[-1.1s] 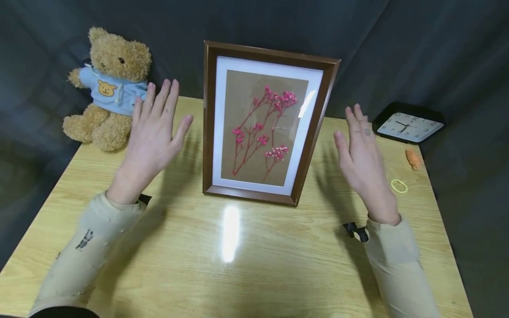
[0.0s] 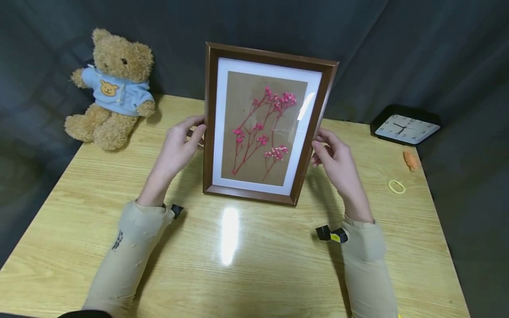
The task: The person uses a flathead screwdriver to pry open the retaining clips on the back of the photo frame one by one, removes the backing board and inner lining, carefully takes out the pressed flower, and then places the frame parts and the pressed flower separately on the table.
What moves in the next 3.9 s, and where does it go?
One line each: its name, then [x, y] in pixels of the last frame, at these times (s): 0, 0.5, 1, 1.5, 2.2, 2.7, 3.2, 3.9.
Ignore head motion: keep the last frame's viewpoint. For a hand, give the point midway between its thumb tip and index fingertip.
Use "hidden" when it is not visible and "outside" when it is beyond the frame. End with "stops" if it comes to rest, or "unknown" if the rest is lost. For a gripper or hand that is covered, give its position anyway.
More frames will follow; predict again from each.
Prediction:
brown wooden photo frame: [262, 129] [262, 129] [263, 127] [266, 124] [271, 126] [269, 134] [269, 141] [266, 157]
left hand: [206, 122] [207, 124] [206, 123] [206, 124] [206, 132] stops
right hand: [317, 135] [317, 134] [320, 134] [328, 137] [331, 144] [331, 150] [341, 150] [332, 153]

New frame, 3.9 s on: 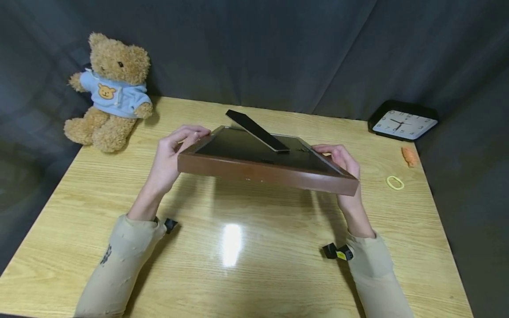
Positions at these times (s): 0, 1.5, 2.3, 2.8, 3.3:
brown wooden photo frame: [263, 155] [259, 169] stops
left hand: [205, 133] [220, 160] [220, 164] stops
right hand: [329, 149] [307, 168] [304, 171] [305, 171] [354, 190]

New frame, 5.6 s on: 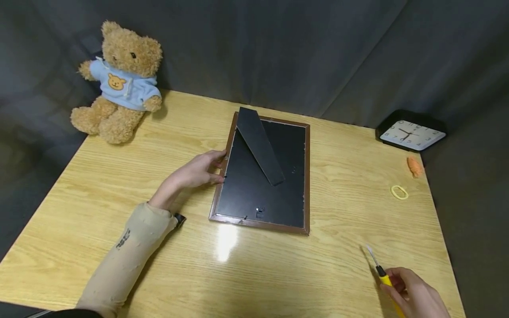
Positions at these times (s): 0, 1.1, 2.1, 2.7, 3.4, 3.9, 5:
yellow-handled flathead screwdriver: [384, 277] [348, 226] [311, 204] [298, 192] [273, 182] [263, 179] [252, 178]
right hand: [389, 284] [355, 230] [328, 211] [317, 195] [290, 185] [279, 181] [267, 180]

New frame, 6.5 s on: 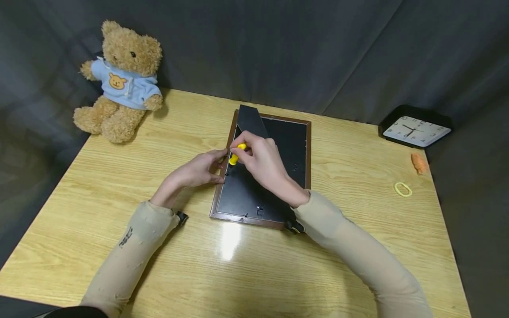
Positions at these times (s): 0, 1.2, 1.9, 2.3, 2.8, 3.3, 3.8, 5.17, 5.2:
yellow-handled flathead screwdriver: [233, 161] [247, 165] [227, 161] [231, 159] [245, 154] [255, 177] [261, 183] [254, 189] [254, 189]
right hand: [233, 150] [254, 160] [226, 151] [231, 150] [251, 144] [262, 161] [269, 165] [256, 171] [256, 171]

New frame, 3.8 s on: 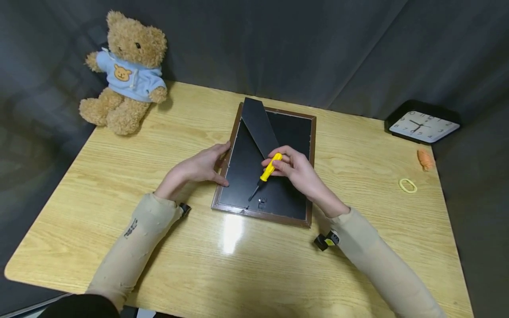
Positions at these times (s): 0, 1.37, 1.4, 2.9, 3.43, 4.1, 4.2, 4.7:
yellow-handled flathead screwdriver: [265, 177] [257, 183] [258, 183] [258, 183] [259, 178] [258, 178] [257, 180] [253, 193]
right hand: [273, 159] [260, 164] [260, 164] [262, 164] [260, 160] [260, 160] [259, 162] [252, 187]

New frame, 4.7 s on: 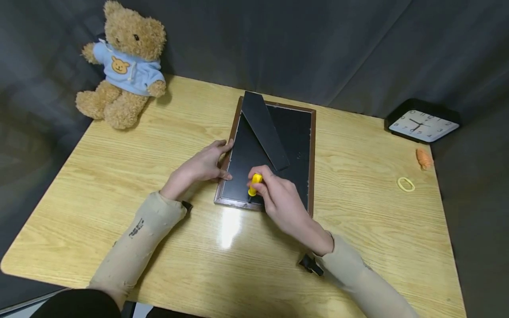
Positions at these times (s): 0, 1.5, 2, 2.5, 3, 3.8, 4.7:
brown wooden photo frame: [271, 154] [277, 167] [281, 176] [279, 174] [279, 175] [283, 174] [276, 169]
yellow-handled flathead screwdriver: [253, 190] [316, 152] [315, 161] [345, 172] [342, 220] [356, 196] [353, 142]
left hand: [234, 158] [241, 172] [243, 183] [240, 139] [246, 132] [234, 142] [217, 176]
right hand: [251, 184] [334, 134] [337, 150] [364, 191] [340, 234] [351, 212] [360, 153]

